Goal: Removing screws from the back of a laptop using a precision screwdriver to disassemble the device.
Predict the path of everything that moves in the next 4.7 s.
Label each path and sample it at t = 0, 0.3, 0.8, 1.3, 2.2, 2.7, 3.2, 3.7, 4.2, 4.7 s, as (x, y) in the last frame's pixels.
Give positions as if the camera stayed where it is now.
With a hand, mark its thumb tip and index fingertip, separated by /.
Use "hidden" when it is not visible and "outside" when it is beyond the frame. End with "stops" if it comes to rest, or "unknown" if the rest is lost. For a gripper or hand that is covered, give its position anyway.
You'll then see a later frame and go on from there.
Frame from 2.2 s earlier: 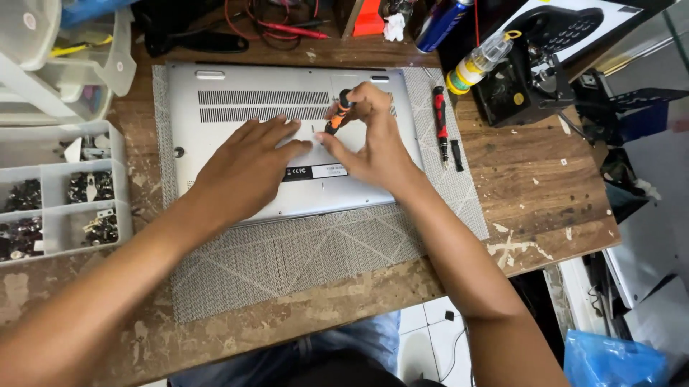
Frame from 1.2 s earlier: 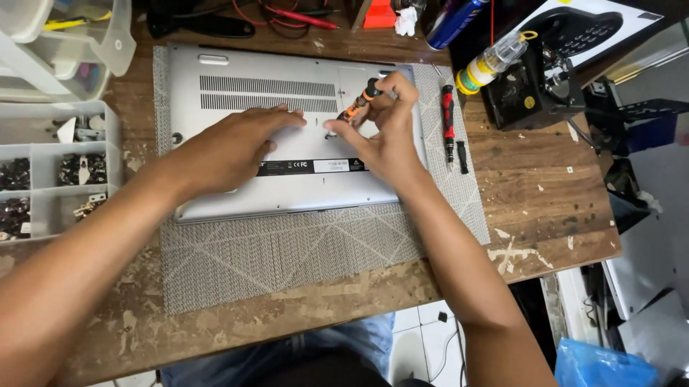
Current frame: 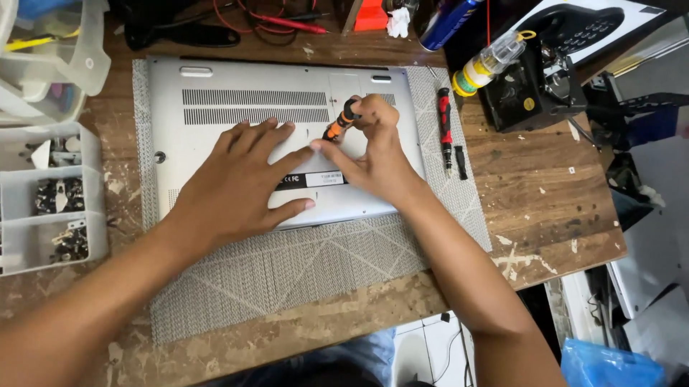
orange and black precision screwdriver: (341, 124) (345, 125) (340, 121) (344, 123) (373, 112) (360, 129) (349, 138) (313, 179) (288, 202) (286, 203)
left hand: (312, 207)/(313, 147) (312, 206)/(312, 150) (311, 201)/(310, 146) (301, 192)/(306, 160) (301, 185)/(303, 155) (298, 193)/(292, 182) (295, 186)/(291, 184) (250, 232)/(254, 183) (258, 230)/(262, 177) (261, 234)/(263, 175)
right hand: (320, 143)/(354, 113) (324, 141)/(363, 111) (317, 140)/(353, 104) (321, 144)/(363, 106) (355, 130)/(417, 79) (342, 149)/(410, 90) (330, 159)/(397, 100) (299, 203)/(340, 145) (286, 221)/(303, 177) (277, 224)/(299, 193)

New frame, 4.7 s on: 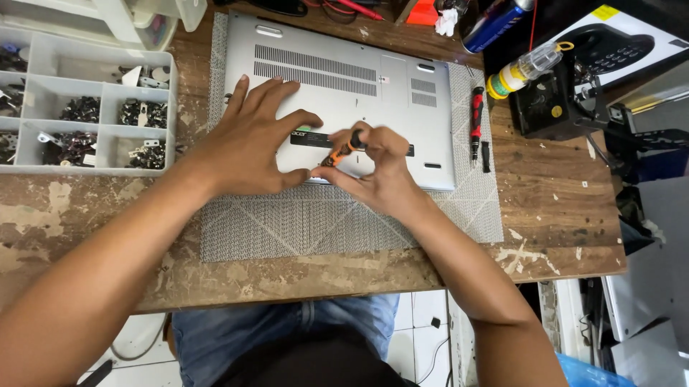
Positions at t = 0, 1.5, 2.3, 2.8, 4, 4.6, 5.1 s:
orange and black precision screwdriver: (343, 149) (338, 156) (339, 155) (336, 158) (376, 127) (383, 119) (382, 123)
left hand: (308, 181)/(317, 130) (315, 185)/(326, 118) (325, 179)/(327, 115) (311, 191)/(327, 115) (334, 188)/(334, 129) (339, 156)/(340, 129) (336, 149)/(336, 132)
right hand: (329, 170)/(360, 139) (333, 168)/(357, 144) (313, 178)/(354, 146) (315, 183)/(347, 151) (353, 140)/(412, 103) (368, 129)/(416, 91) (365, 134)/(410, 96)

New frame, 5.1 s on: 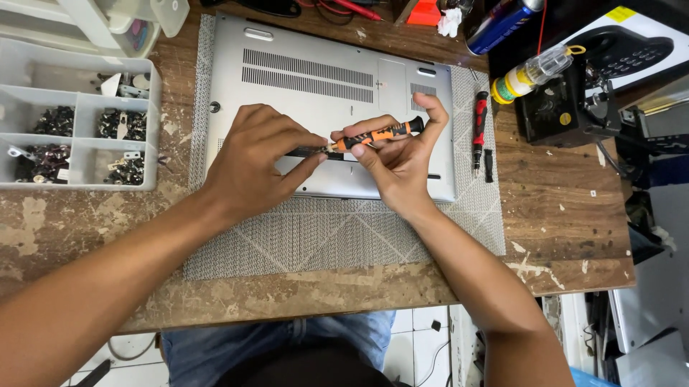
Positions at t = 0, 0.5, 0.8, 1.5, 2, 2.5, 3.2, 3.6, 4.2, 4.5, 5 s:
orange and black precision screwdriver: (375, 135) (376, 139) (373, 142) (388, 129) (385, 127) (484, 103) (458, 142) (448, 158) (441, 155) (462, 146) (461, 144)
silver Acer laptop: (332, 113) (332, 113) (332, 113) (332, 113) (332, 113) (337, 121) (349, 105) stops
left hand: (326, 160)/(326, 143) (328, 165)/(327, 147) (324, 157)/(324, 150) (315, 142)/(300, 108) (320, 146)/(310, 113) (363, 203)/(370, 161) (386, 187)/(398, 169) (390, 184)/(400, 175) (412, 176)/(413, 157) (480, 168)/(475, 135) (480, 173)/(513, 97)
right hand: (357, 146)/(405, 107) (355, 151)/(403, 112) (350, 152)/(394, 119) (367, 136)/(419, 110) (364, 139)/(414, 107) (457, 122)/(529, 72) (436, 161)/(483, 124) (436, 174)/(472, 148) (420, 172)/(460, 147) (427, 167)/(473, 146) (422, 167)/(455, 151)

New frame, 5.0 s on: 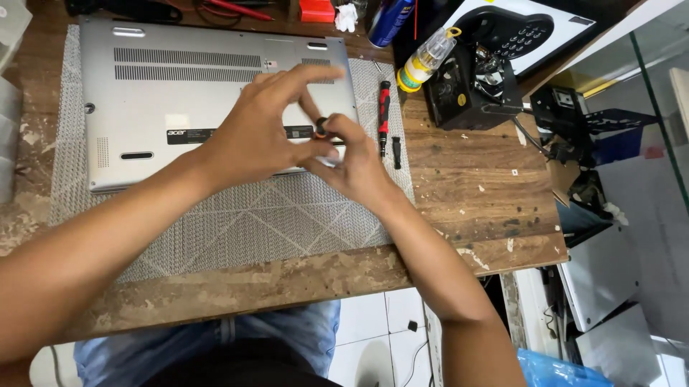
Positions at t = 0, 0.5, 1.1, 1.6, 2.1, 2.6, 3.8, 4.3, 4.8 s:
orange and black precision screwdriver: (322, 130) (320, 129) (312, 139) (320, 138) (345, 117) (341, 119) (346, 116) (339, 120) (348, 115)
left hand: (338, 157)/(345, 76) (338, 147)/(343, 86) (322, 138)/(352, 89) (268, 132)/(298, 114) (292, 154)/(306, 133) (301, 162)/(306, 137) (291, 129)/(292, 127) (295, 137)/(292, 132) (294, 139)/(287, 128)
right hand: (303, 159)/(326, 139) (295, 164)/(325, 122) (311, 159)/(324, 129) (313, 153)/(342, 122) (329, 130)/(384, 86) (322, 125)/(359, 93) (328, 125)/(368, 94) (320, 131)/(360, 97) (332, 122)/(372, 96)

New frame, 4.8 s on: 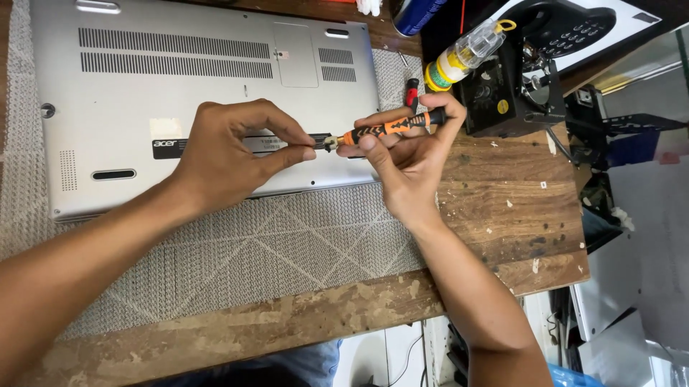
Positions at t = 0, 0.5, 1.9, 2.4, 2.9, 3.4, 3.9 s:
orange and black precision screwdriver: (385, 129) (391, 130) (459, 80) (429, 98) (428, 95) (422, 108) (417, 105)
silver Acer laptop: (214, 103) (214, 103) (213, 107) (190, 133) (191, 129) (192, 125) (182, 95)
left hand: (316, 155)/(308, 143) (315, 150)/(309, 139) (317, 54)/(315, 19) (290, 84)/(292, 52) (330, 202)/(342, 136) (335, 210)/(356, 145) (323, 176)/(352, 133)
right hand: (364, 136)/(419, 108) (367, 137)/(426, 113) (435, 85)/(501, 47) (401, 112)/(466, 63) (404, 110)/(461, 73) (400, 123)/(453, 75) (395, 118)/(446, 80)

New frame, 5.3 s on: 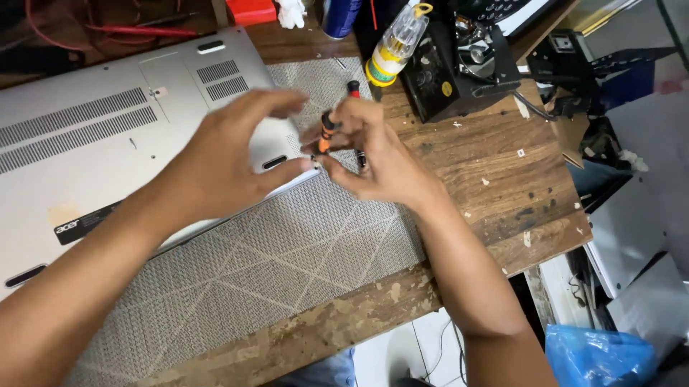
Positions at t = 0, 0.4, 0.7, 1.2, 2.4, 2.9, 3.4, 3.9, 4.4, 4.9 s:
left hand: (309, 171)/(305, 97) (349, 145)/(351, 99) (343, 158)/(353, 60) (358, 163)/(351, 49) (343, 141)/(364, 74) (261, 106)/(273, 70) (298, 164)/(306, 150) (298, 165)/(306, 147) (296, 161)/(310, 156) (296, 163)/(312, 156)
right hand: (324, 153)/(336, 124) (313, 158)/(341, 116) (327, 145)/(350, 111) (333, 145)/(347, 119) (313, 154)/(344, 124) (312, 156)/(346, 120) (312, 166)/(340, 133) (315, 159)/(347, 127) (314, 161)/(342, 125) (328, 152)/(346, 120)

